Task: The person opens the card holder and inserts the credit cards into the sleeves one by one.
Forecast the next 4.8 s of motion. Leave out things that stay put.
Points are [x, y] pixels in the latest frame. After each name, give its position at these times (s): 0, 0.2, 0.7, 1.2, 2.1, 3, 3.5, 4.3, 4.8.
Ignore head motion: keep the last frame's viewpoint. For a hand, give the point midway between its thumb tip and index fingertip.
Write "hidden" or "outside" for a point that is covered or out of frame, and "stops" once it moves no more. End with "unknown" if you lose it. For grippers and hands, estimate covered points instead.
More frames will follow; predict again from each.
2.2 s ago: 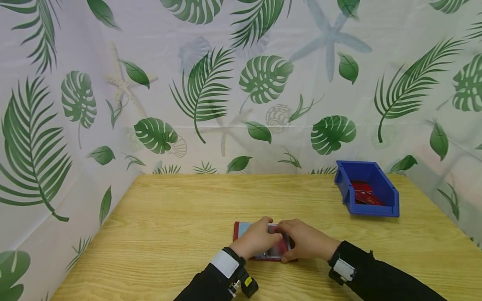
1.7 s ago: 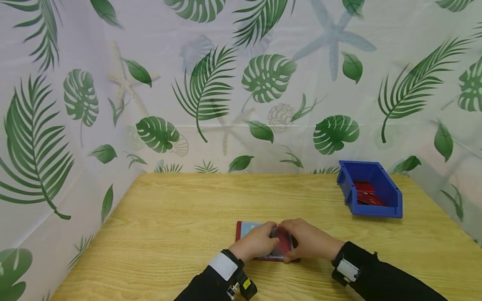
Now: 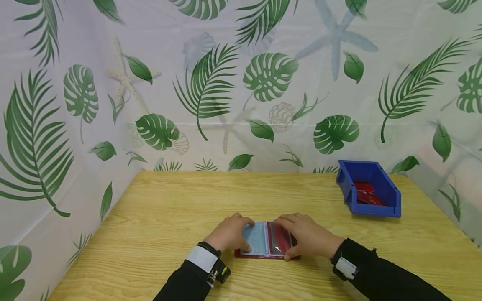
red credit card: [280, 238] [280, 238] [280, 238] [279, 237] [258, 235] [255, 236] stops
right hand: [282, 231] [283, 229] [281, 230] [281, 230] [266, 225] [266, 249] [270, 245] [324, 186] [360, 186]

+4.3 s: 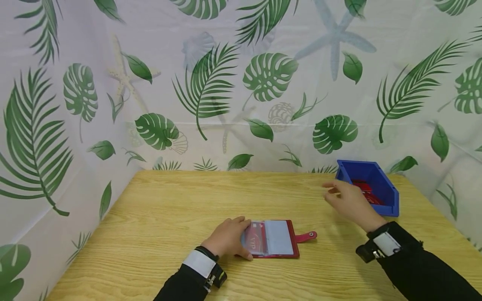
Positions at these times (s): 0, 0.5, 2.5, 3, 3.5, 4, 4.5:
red credit card: hidden hidden hidden hidden [359, 189] [368, 181] [322, 175]
right hand: [323, 186] [358, 186] unknown

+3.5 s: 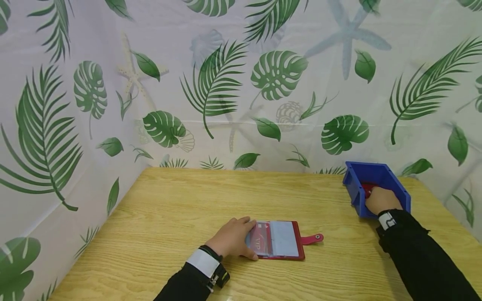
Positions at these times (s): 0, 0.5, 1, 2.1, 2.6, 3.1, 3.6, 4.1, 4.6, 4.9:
red credit card: [369, 191] [379, 184] [330, 176] [282, 231] [277, 238] [276, 238] [269, 237] [271, 238] [269, 238] [263, 237]
right hand: [367, 196] [379, 183] [337, 165] [288, 214] [281, 221] [277, 221] [277, 224] [282, 225] stops

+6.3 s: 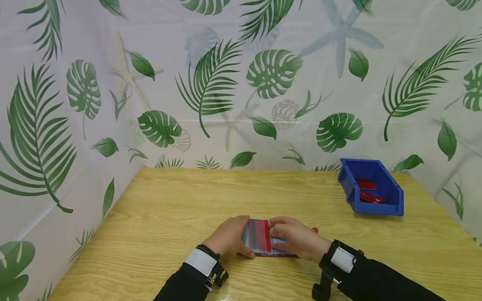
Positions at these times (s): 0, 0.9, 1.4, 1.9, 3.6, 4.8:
right hand: [274, 220] [274, 214] [272, 215] [270, 215] [376, 177] [359, 193]

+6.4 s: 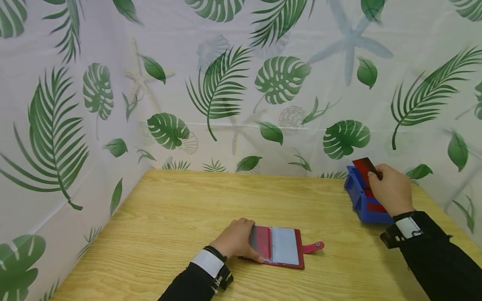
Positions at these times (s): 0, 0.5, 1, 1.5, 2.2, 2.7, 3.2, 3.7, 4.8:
red credit card: [367, 171] [317, 191] [285, 215] [273, 216] [263, 233] [263, 233] [265, 234] [265, 234] [273, 244]
left hand: [266, 233] [267, 231] [275, 212] [273, 208] [264, 220] [265, 219] [264, 222] [265, 223] [272, 232]
right hand: [366, 172] [319, 186] [290, 206] [283, 211] [290, 240] stops

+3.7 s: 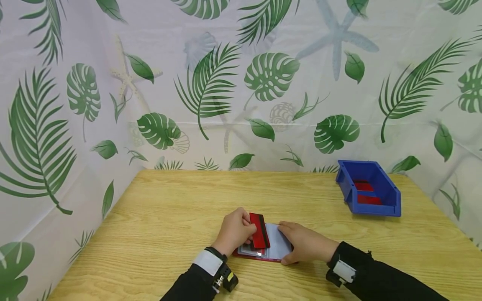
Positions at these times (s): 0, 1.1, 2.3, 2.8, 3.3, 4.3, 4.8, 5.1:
red credit card: [259, 231] [267, 240] [273, 241] [282, 241] stops
left hand: [258, 220] [266, 228] [279, 222] [288, 226] [291, 229] [291, 227] [257, 222] [256, 227]

